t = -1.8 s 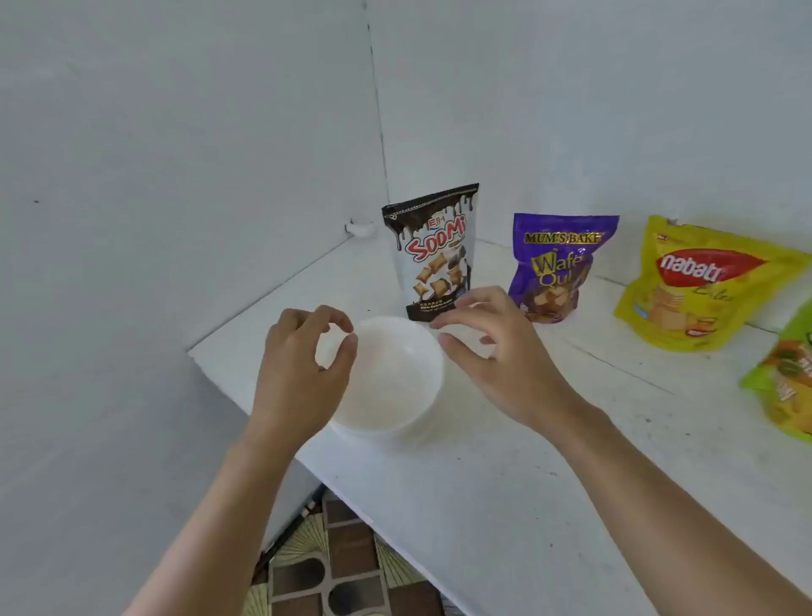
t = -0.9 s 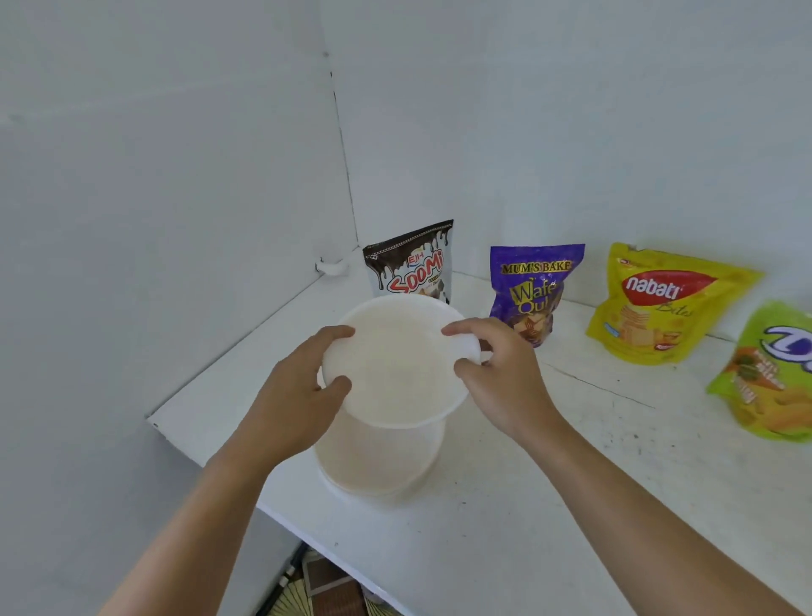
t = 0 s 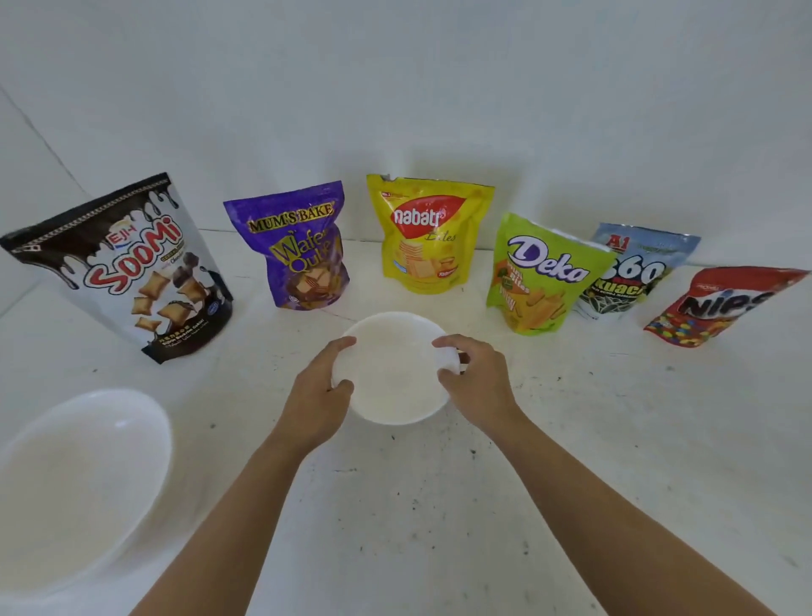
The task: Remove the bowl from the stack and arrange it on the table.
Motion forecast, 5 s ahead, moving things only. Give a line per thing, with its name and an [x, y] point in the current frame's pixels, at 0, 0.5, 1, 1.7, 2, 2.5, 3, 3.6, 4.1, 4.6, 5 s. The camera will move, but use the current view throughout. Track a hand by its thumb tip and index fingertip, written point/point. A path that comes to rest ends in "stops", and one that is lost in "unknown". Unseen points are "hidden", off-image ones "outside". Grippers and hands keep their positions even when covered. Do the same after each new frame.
small shallow white bowl: [396, 367] [381, 374] stops
small shallow white bowl: [74, 489] [74, 489] [74, 489] [52, 444] [119, 333] [516, 322] [532, 386] [506, 383] stops
left hand: [341, 385]/[355, 340] [325, 346]/[323, 315] [31, 423]/[33, 405] outside [11, 376]/[20, 291] [447, 339]/[471, 279] [484, 393]/[495, 352] [499, 366]/[494, 335] [180, 315]/[187, 295] [9, 524]/outside outside/[9, 454]
right hand: [445, 375]/[432, 343] [405, 332]/[400, 314] [144, 384]/[131, 372] [147, 425]/[91, 384] [214, 333]/[170, 282] [575, 340]/[563, 287] [590, 394]/[568, 358] [562, 353]/[557, 323] [301, 295]/[301, 294] [97, 452]/[78, 432] [172, 438]/[117, 413]

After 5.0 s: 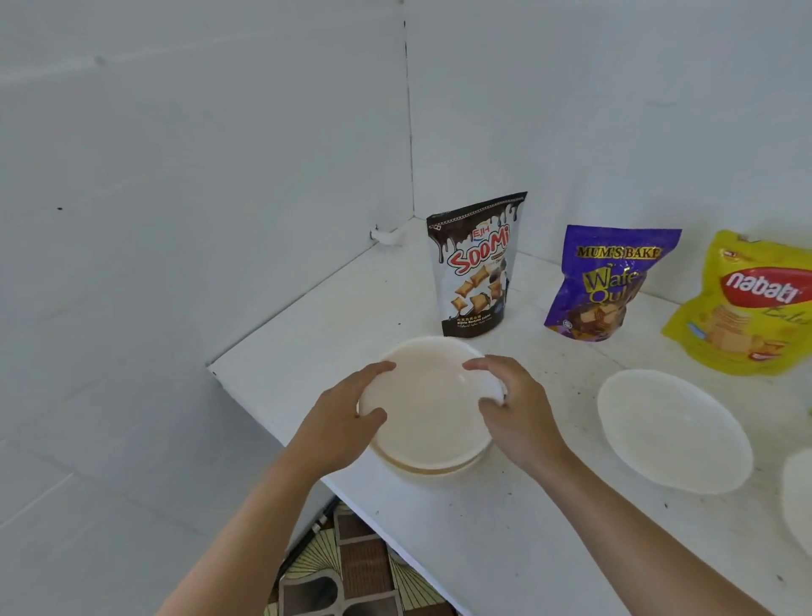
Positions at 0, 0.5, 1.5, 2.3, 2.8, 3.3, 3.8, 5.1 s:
small shallow white bowl: [431, 401] [580, 337] outside outside stops
large deep white bowl: hidden [436, 415] [436, 415] [436, 415] [436, 415] [436, 415] [428, 409] [678, 484]
left hand: [379, 410]/[396, 362] [504, 329]/[541, 277] outside outside outside [411, 396]/[412, 370] [371, 425]/[391, 372] [583, 455]/[639, 400]
right hand: [490, 402]/[462, 364] [655, 358]/[642, 302] outside outside outside [496, 391]/[489, 375] [494, 422]/[466, 374] [753, 521]/[731, 469]

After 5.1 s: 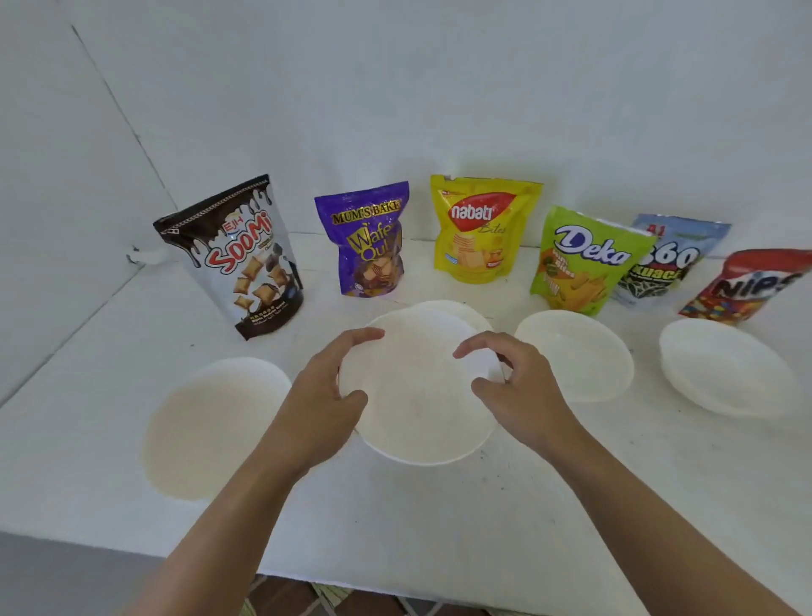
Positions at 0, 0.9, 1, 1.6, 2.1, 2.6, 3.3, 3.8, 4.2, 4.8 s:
large deep white bowl: [422, 386] [438, 461] stops
large deep white bowl: [216, 428] [216, 428] [216, 428] [216, 428] [228, 429] [230, 428] [218, 365] [448, 312] [643, 389] [634, 489]
left hand: [363, 397]/[384, 332] [397, 410]/[409, 391] [380, 378]/[390, 366] [174, 422]/[179, 403] [189, 463]/[174, 412] [160, 461]/[175, 411] [136, 403]/[166, 335] [367, 328]/[396, 256] [550, 394]/[587, 329] [558, 486]/[578, 429]
right hand: [481, 387]/[455, 358] [467, 415]/[463, 394] [448, 385]/[447, 369] [249, 393]/[238, 383] [295, 396]/[262, 383] [297, 396]/[264, 376] [302, 341]/[256, 318] [516, 309]/[489, 271] [701, 387]/[684, 354] [686, 486]/[659, 456]

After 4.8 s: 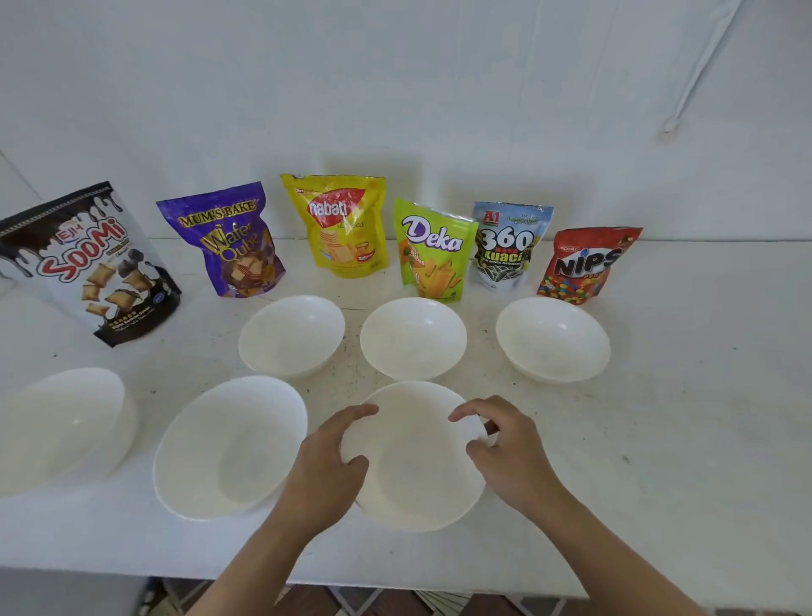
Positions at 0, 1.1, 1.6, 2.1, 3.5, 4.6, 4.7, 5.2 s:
large deep white bowl: [61, 429] [61, 429] [61, 429] [37, 428] [588, 383] [603, 459] stops
left hand: [358, 458]/[381, 405] [74, 364]/[84, 355] [12, 443]/[13, 422] outside [513, 394]/[551, 334] [563, 431]/[565, 387] [568, 416]/[571, 369] [426, 315]/[444, 311]
right hand: [477, 449]/[448, 423] [201, 346]/[184, 343] [83, 411]/[92, 391] [116, 399]/[79, 393] [664, 374]/[644, 350] [655, 437]/[646, 412] [651, 419]/[642, 396] [548, 310]/[542, 300]

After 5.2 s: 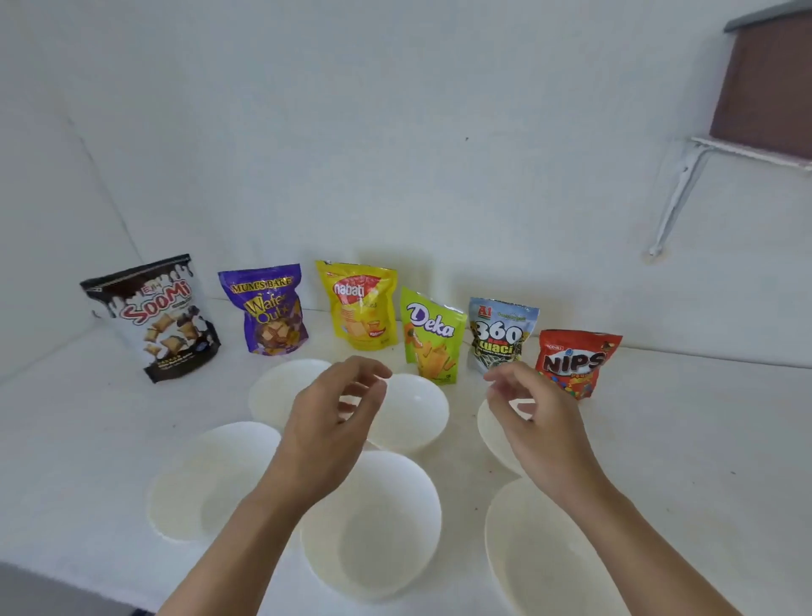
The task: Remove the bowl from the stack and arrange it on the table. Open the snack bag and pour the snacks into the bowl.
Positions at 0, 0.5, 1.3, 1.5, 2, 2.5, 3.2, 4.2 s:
brown and white SooMi snack bag: [160, 319] [160, 319] [160, 319] [182, 328] [171, 342] [124, 378] [118, 406] [129, 407]
left hand: [379, 382]/[392, 380] [118, 327]/[127, 329] [77, 279]/[76, 273] [98, 279]/[100, 276] [79, 285]/[87, 290] outside outside [9, 344]/[20, 333]
right hand: [490, 394]/[482, 384] [250, 318]/[239, 318] [146, 258]/[145, 253] [153, 265]/[151, 255] [149, 276]/[145, 277] [79, 303]/[75, 303] [71, 333]/[66, 328] [72, 334]/[67, 329]

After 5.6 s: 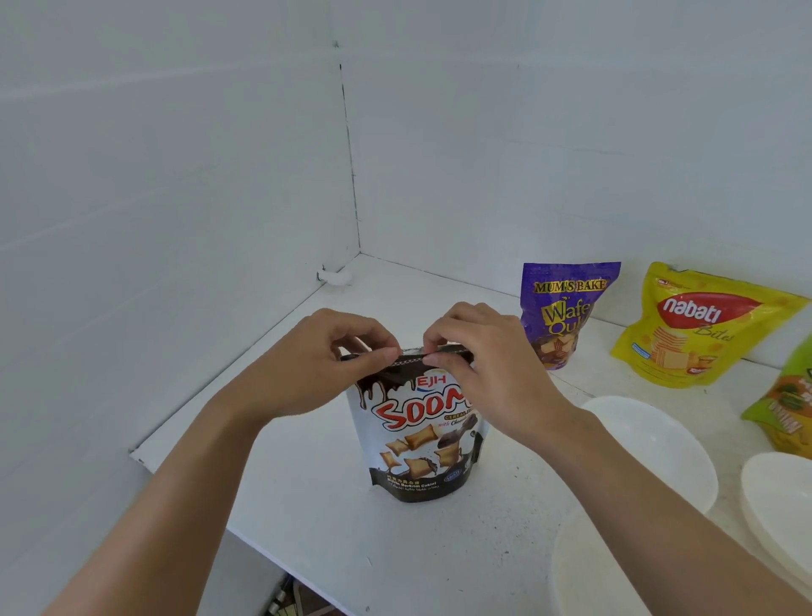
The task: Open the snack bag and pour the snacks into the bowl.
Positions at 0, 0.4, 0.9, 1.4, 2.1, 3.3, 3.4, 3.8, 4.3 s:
brown and white SooMi snack bag: [420, 423] [441, 423] [453, 432] [464, 434] [468, 435] [461, 428] stops
left hand: [393, 347]/[400, 359] [406, 368]/[432, 372] [442, 376]/[453, 376] [471, 386]/[483, 380] [466, 390]/[490, 384] [472, 401]/[485, 400] [468, 394]/[481, 395] [467, 386]/[477, 390] [465, 385]/[476, 386]
right hand: [426, 354]/[425, 352] [455, 351]/[454, 348] [461, 363]/[472, 359] [480, 370]/[482, 364] [487, 374]/[485, 371] [492, 375]/[486, 372] [488, 371]/[484, 368] [485, 360]/[479, 362] [485, 361]/[480, 365]

